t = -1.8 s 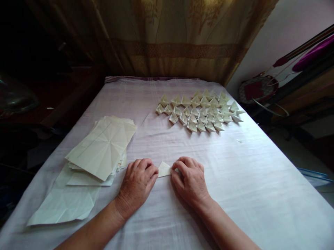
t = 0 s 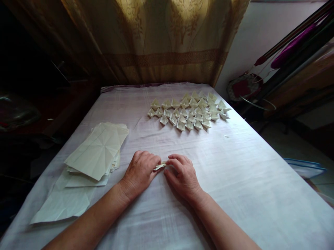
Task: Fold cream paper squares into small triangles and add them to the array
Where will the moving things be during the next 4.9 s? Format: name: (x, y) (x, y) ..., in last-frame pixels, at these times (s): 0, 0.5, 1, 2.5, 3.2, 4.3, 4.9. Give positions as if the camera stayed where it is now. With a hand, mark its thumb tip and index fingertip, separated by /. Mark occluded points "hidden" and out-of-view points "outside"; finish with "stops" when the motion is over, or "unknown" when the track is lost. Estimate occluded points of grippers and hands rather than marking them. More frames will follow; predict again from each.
small folded cream paper: (161, 166) (161, 166) (158, 164) (156, 163) stops
left hand: (160, 168)/(158, 168) (159, 167)/(159, 168) (152, 175)/(161, 171) (154, 179)/(163, 171) (139, 168)/(146, 165) (141, 170)/(149, 168) (145, 171)/(147, 172)
right hand: (168, 169)/(166, 165) (167, 167)/(166, 169) (164, 167)/(162, 167) (166, 172)/(160, 169) (161, 170)/(160, 163) (158, 167)/(160, 160) (160, 170)/(160, 159)

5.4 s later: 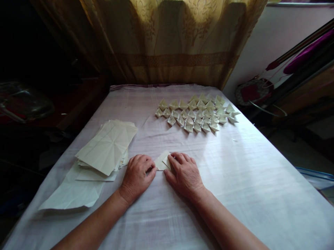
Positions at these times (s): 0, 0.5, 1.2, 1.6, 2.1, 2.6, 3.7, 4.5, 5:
left hand: (154, 167)/(154, 169) (151, 166)/(152, 159) (151, 166)/(156, 163) (153, 170)/(162, 168) (155, 166)/(160, 160) (159, 167)/(165, 165) (153, 179)/(160, 173) (158, 167)/(160, 165) (158, 170)/(163, 170)
right hand: (166, 169)/(167, 158) (160, 166)/(168, 160) (162, 167)/(166, 157) (166, 168)/(167, 157) (166, 168)/(167, 156) (166, 167)/(167, 160) (167, 167)/(170, 154) (168, 166)/(169, 155) (173, 161)/(170, 159)

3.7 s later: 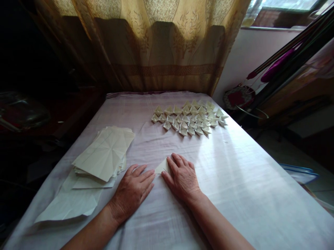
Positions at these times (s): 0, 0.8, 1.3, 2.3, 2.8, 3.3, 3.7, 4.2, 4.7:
left hand: (152, 183)/(158, 177) (156, 171)/(158, 169) (156, 174)/(161, 174) (163, 179)/(163, 179) (165, 185)/(166, 182) (166, 187)/(166, 182) (166, 188)/(166, 182) (158, 176)/(156, 172) (159, 177)/(155, 177)
right hand: (165, 170)/(167, 158) (166, 169)/(166, 159) (170, 164)/(167, 162) (161, 182)/(158, 183) (162, 179)/(160, 181) (162, 183)/(158, 185) (161, 179)/(160, 182) (169, 174)/(169, 171) (160, 177)/(162, 174)

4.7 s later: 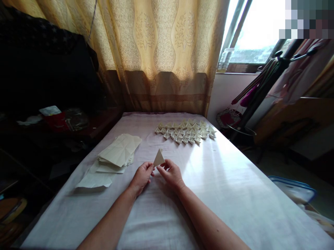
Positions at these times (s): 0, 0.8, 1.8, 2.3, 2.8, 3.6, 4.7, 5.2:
small folded cream paper: (159, 159) (161, 161) (158, 164) (157, 164) (157, 165) (158, 160) (158, 150) (158, 151)
left hand: (157, 164)/(155, 167) (158, 165)/(156, 171) (152, 160)/(150, 161) (150, 167)/(151, 165) (149, 165)/(151, 166) (153, 157)/(151, 155) (153, 147)/(152, 150) (154, 149)/(153, 152)
right hand: (158, 166)/(160, 166) (160, 168)/(158, 171) (162, 170)/(161, 168) (165, 168)/(163, 168) (164, 163)/(162, 167) (164, 156)/(164, 162) (164, 149)/(162, 150) (165, 149)/(164, 152)

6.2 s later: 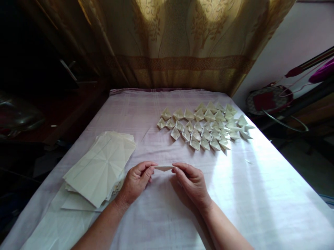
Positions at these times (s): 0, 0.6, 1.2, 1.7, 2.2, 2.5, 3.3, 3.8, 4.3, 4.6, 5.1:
left hand: (154, 167)/(157, 166) (154, 167)/(157, 162) (156, 169)/(158, 164) (154, 169)/(158, 164) (157, 169)/(160, 166) (156, 170)/(161, 170) (160, 173)/(161, 164) (160, 175)/(165, 168) (165, 179)/(164, 168) (161, 175)/(163, 169) (164, 175)/(160, 163)
right hand: (175, 169)/(172, 167) (173, 170)/(170, 168) (173, 170)/(168, 168) (174, 170)/(170, 165) (172, 171)/(166, 168) (168, 174)/(165, 171) (169, 176)/(159, 171) (171, 169)/(168, 170) (171, 167)/(168, 172) (169, 169)/(166, 174) (170, 169)/(167, 178)

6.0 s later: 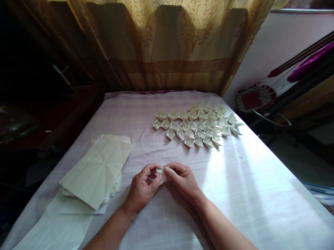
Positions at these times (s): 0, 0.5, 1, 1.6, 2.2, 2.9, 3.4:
small folded cream paper: (162, 175) (162, 174) (165, 171) stops
left hand: (160, 175)/(159, 167) (165, 175)/(164, 172) (166, 179)/(166, 170) (168, 179)/(168, 174) (163, 177)/(162, 179) (164, 175)/(160, 169) (165, 176)/(162, 169)
right hand: (165, 169)/(163, 173) (166, 168)/(164, 170) (169, 165)/(167, 167) stops

